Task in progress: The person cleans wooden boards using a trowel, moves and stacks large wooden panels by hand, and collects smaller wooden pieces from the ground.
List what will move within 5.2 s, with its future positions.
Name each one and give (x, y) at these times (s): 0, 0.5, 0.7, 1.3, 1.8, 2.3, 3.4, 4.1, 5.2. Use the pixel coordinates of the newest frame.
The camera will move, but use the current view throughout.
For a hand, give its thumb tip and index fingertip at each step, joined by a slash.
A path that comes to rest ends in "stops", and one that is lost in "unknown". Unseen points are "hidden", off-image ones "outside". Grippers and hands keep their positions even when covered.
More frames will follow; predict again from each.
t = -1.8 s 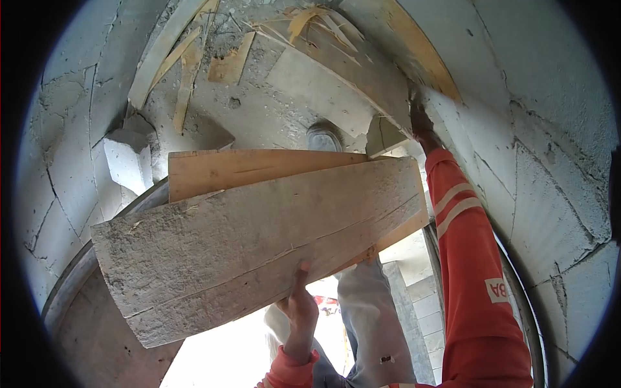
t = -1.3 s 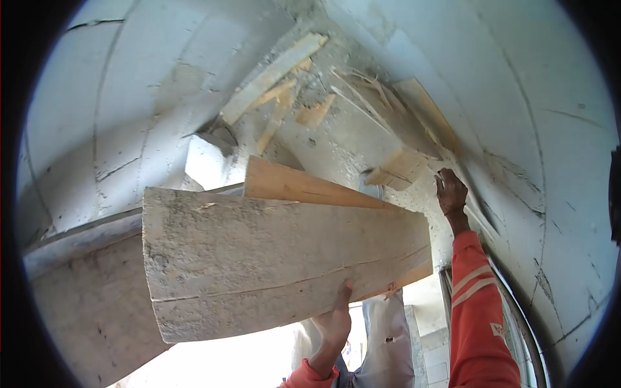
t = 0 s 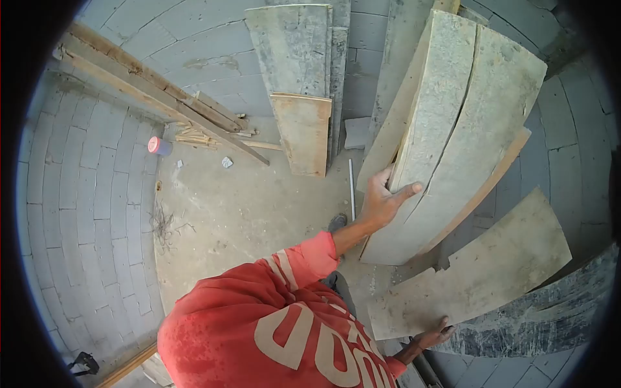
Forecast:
bunch of long grey and orange boards: (451, 145) (402, 98) (357, 81) (285, 127) (278, 119) (293, 134) stops
notched grey board: (475, 276) (471, 186) (424, 138) (323, 159) (295, 139) (289, 146) stops
splintered plywood board with attached block: (462, 184) (462, 184) (462, 184) (462, 184) (462, 184) (462, 184) (436, 182) (440, 190) (434, 188)
small square plywood piece: (460, 205) (460, 205) (460, 205) (460, 205) (460, 205) (460, 205) (451, 200) (421, 129) (431, 160)
flat grey wooden slat: (439, 144) (439, 144) (439, 144) (439, 144) (439, 144) (439, 144) (439, 144) (415, 131) (416, 183)
left hand: (422, 187)/(412, 177) (325, 179)/(338, 155) (278, 129)/(297, 117) (280, 132)/(275, 121) (290, 124)/(267, 115) (320, 195)/(322, 186) (414, 196)/(408, 195) (427, 209)/(423, 209) (423, 210)/(418, 212)
right hand: (449, 317)/(454, 316) (421, 262)/(435, 250) (372, 203)/(388, 193) (317, 154)/(325, 153) (309, 149)/(322, 144) (390, 256)/(392, 257) (453, 213)/(456, 211) (435, 134)/(432, 133) (440, 164)/(438, 162)

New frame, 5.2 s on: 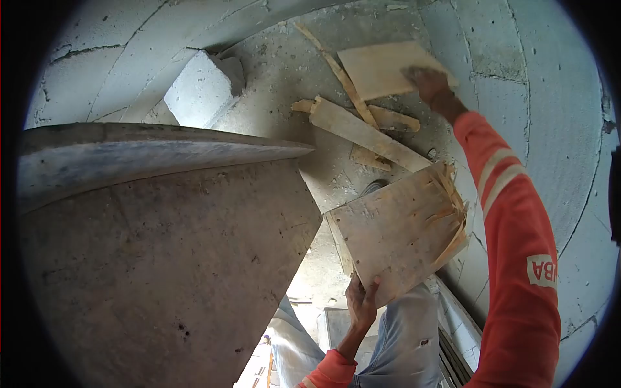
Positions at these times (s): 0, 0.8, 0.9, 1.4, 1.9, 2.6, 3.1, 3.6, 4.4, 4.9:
splintered plywood board with attached block: (398, 231) (403, 240) (401, 258) (381, 275) (351, 346) (356, 315) (316, 325) (307, 323) (317, 322) (311, 327)
small square plywood piece: (388, 68) (399, 88) (411, 124) (305, 57) (372, 170) (417, 155) (398, 262) (381, 211) (414, 293) (372, 305)
flat grey wooden slat: (369, 135) (369, 135) (372, 138) (360, 136) (360, 136) (360, 136) (375, 229) (364, 232) (364, 232) (339, 279)
thin wooden strip: (338, 73) (338, 73) (338, 73) (338, 73) (338, 73) (338, 73) (365, 191) (382, 198) (382, 198) (337, 233)
jagged wooden strip: (383, 116) (395, 122) (307, 107) (307, 107) (307, 107) (307, 107) (373, 182) (381, 204) (381, 204) (346, 250)
left hand: (379, 277)/(372, 268) (377, 289)/(370, 281) (376, 296)/(369, 288) (376, 307)/(370, 297) (343, 347)/(341, 334) (307, 339)/(308, 331) (276, 333)/(276, 326) (278, 336)/(275, 326) (289, 337)/(281, 324) (283, 336)/(277, 327)
right hand: (412, 78)/(406, 71) (423, 101)/(411, 88) (431, 130)/(418, 116) (333, 50)/(326, 46) (403, 168)/(387, 154) (432, 148)/(429, 139) (410, 259)/(410, 244) (403, 199)/(408, 192) (406, 278)/(410, 270) (367, 299)/(370, 289)

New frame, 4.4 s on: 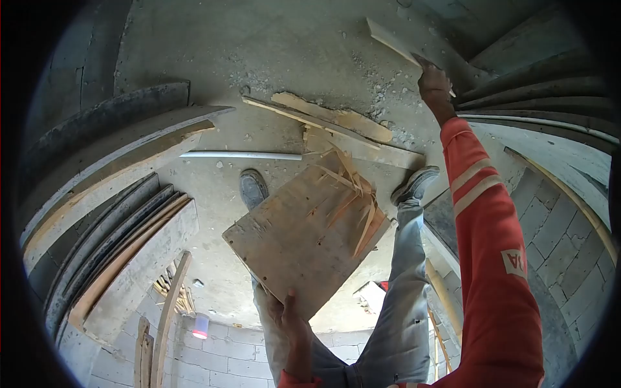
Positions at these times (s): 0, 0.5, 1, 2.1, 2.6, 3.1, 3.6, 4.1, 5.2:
splintered plywood board with attached block: (306, 233) (307, 241) (287, 261) (220, 245) (227, 265) (228, 260) (236, 257) (249, 299) (163, 375)
small square plywood piece: (403, 48) (389, 134) (267, 57) (397, 135) (374, 160) (293, 120) (359, 223) (342, 321) (119, 360)
flat grey wooden slat: (374, 152) (367, 169) (355, 215) (355, 215) (355, 215) (355, 215) (355, 215) hidden hidden
thin wooden strip: (310, 120) (300, 123) (330, 206) (330, 206) (330, 206) (330, 206) (330, 206) (330, 206) hidden
jagged wooden strip: (335, 115) (334, 129) (358, 194) stops
left hand: (291, 290)/(277, 275) (297, 295)/(283, 284) (268, 306)/(264, 296) (205, 312)/(206, 299) (211, 308)/(209, 299) (208, 302)/(206, 294) (218, 307)/(216, 296) (234, 349)/(234, 346) (141, 384)/(140, 365)
right hand: (423, 81)/(416, 70) (414, 157)/(404, 142) (301, 57)/(285, 52) (415, 163)/(410, 146) (399, 184)/(389, 170) (327, 134)/(309, 126) (380, 242)/(373, 232) (362, 340)/(362, 330) outside

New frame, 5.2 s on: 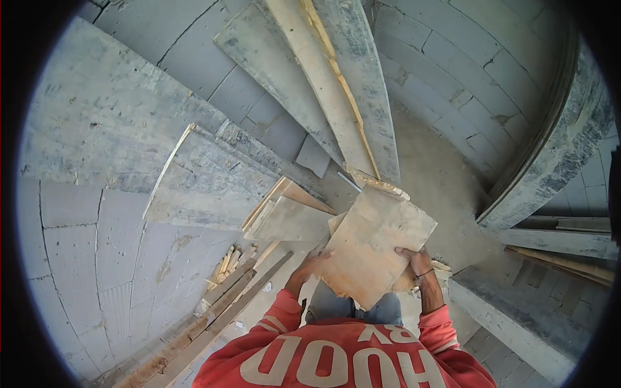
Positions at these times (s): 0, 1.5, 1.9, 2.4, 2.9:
splintered plywood board with attached block: (376, 242) (463, 157) (449, 118) (376, 94) (376, 94)
small square plywood piece: (337, 225) (392, 174) (364, 192) (379, 183) (449, 144)
left hand: (331, 253)/(330, 247) (383, 199)/(378, 189) (354, 221)/(349, 209) (370, 212)/(365, 201) (351, 211)/(344, 207)
right hand: (399, 248)/(401, 239) (497, 148)/(488, 147) (476, 113)/(472, 115) (415, 161)/(408, 168) (463, 145)/(460, 144)

